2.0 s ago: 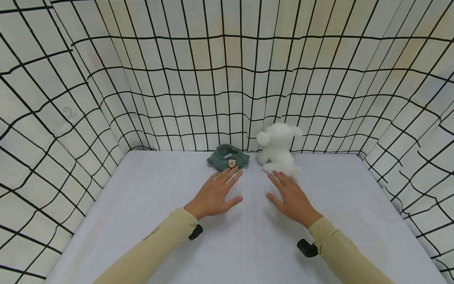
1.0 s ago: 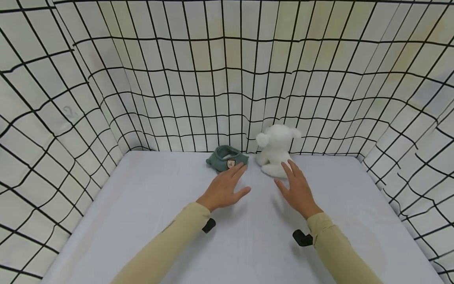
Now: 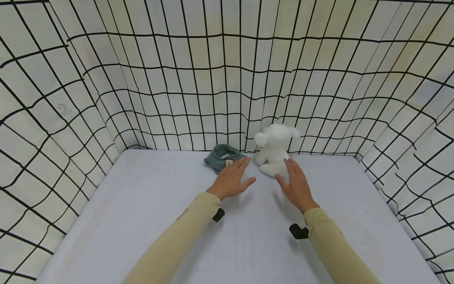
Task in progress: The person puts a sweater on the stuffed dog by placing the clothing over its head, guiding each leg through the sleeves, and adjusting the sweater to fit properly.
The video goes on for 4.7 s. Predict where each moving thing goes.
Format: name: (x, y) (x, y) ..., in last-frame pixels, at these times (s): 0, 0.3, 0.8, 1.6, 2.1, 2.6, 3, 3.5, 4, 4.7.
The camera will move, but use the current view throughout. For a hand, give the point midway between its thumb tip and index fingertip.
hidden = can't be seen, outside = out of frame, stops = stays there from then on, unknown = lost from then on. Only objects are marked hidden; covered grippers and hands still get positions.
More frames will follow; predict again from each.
left hand: (244, 168) (244, 167) (249, 165) (249, 164) (248, 164) (248, 164) (247, 166) (246, 165) (247, 164) (239, 154)

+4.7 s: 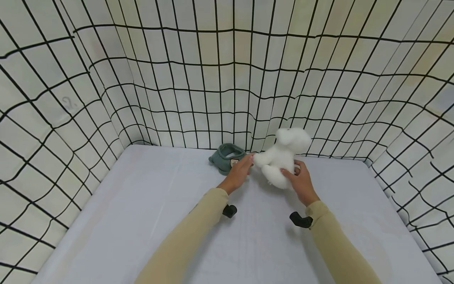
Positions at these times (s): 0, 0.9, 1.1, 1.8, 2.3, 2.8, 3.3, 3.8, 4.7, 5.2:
white stuffed dog: (282, 157) (279, 156) (278, 158) (273, 161) (277, 164) (274, 161) (270, 162) (266, 169) (261, 175) (260, 176)
left hand: (245, 154) (247, 149) (247, 148) (246, 148) (255, 157) (252, 162) (250, 165) (244, 172) (241, 177) (232, 172)
right hand: (276, 164) (276, 162) (274, 163) (271, 165) (274, 163) (271, 162) (266, 168) (261, 178) (257, 184) (261, 182)

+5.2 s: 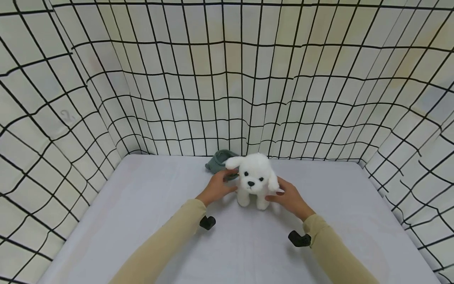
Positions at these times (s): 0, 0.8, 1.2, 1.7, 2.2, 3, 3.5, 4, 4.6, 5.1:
green dog sweater with badge: (220, 162) (223, 164) (225, 166) (226, 170) (225, 178) (222, 194) (220, 205) (224, 221) (222, 220) (224, 226)
left hand: (228, 177) (218, 171) (218, 173) (216, 178) (213, 187) (207, 203) (203, 213) (211, 227) (205, 207) (206, 215)
right hand: (257, 186) (263, 191) (262, 194) (260, 200) (253, 208) (245, 207) (240, 207) (231, 209) (228, 212) (230, 216)

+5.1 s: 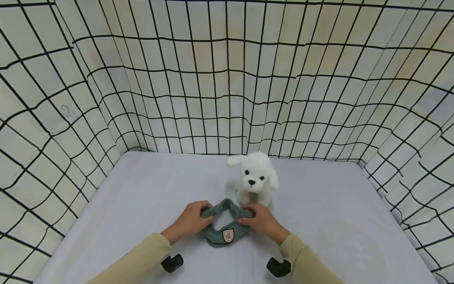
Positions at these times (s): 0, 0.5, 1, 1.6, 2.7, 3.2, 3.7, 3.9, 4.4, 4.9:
green dog sweater with badge: (226, 224) (229, 221) (237, 218) (249, 205) (255, 187) (256, 186) (256, 185) (257, 185) (257, 183) (257, 181)
left hand: (206, 214) (213, 211) (219, 210) (229, 197) (228, 182) (229, 178) (230, 174) (231, 174) (237, 173) (238, 173)
right hand: (230, 214) (228, 213) (237, 210) (251, 202) (257, 182) (256, 171) (258, 173) (259, 174) stops

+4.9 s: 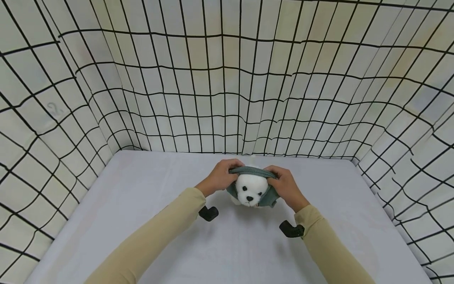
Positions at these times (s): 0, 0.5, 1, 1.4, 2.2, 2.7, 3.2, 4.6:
white stuffed dog: (250, 187) (250, 187) (250, 187) (250, 187) (250, 187) (250, 187) (250, 187) (257, 179)
green dog sweater with badge: (253, 180) (252, 177) (251, 178) (252, 189) (251, 190) (248, 191) (247, 192) (247, 188)
left hand: (233, 172) (233, 170) (233, 171) (229, 168) (223, 177) (223, 177) (222, 180) (233, 189)
right hand: (255, 176) (254, 170) (251, 169) (254, 170) (261, 179) (260, 181) (262, 166) (256, 160)

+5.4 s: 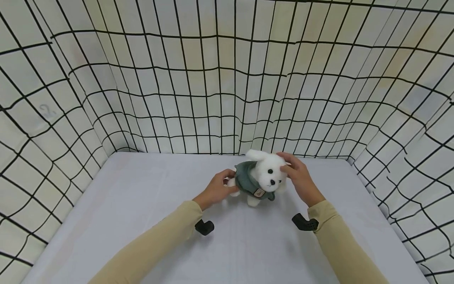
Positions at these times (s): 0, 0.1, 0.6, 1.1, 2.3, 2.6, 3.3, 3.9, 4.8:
white stuffed dog: (259, 177) (259, 177) (252, 177) (248, 192) (245, 193) stops
green dog sweater with badge: (250, 181) (250, 181) (243, 178) (241, 190) (241, 190) (241, 190) (240, 193) stops
left hand: (230, 182) (230, 179) (225, 172) (226, 177) (221, 175) (222, 174) (221, 175) (222, 175) (225, 177)
right hand: (269, 160) (269, 161) (265, 172) (261, 187) (244, 166) (239, 170) (241, 180) (237, 181) (237, 181)

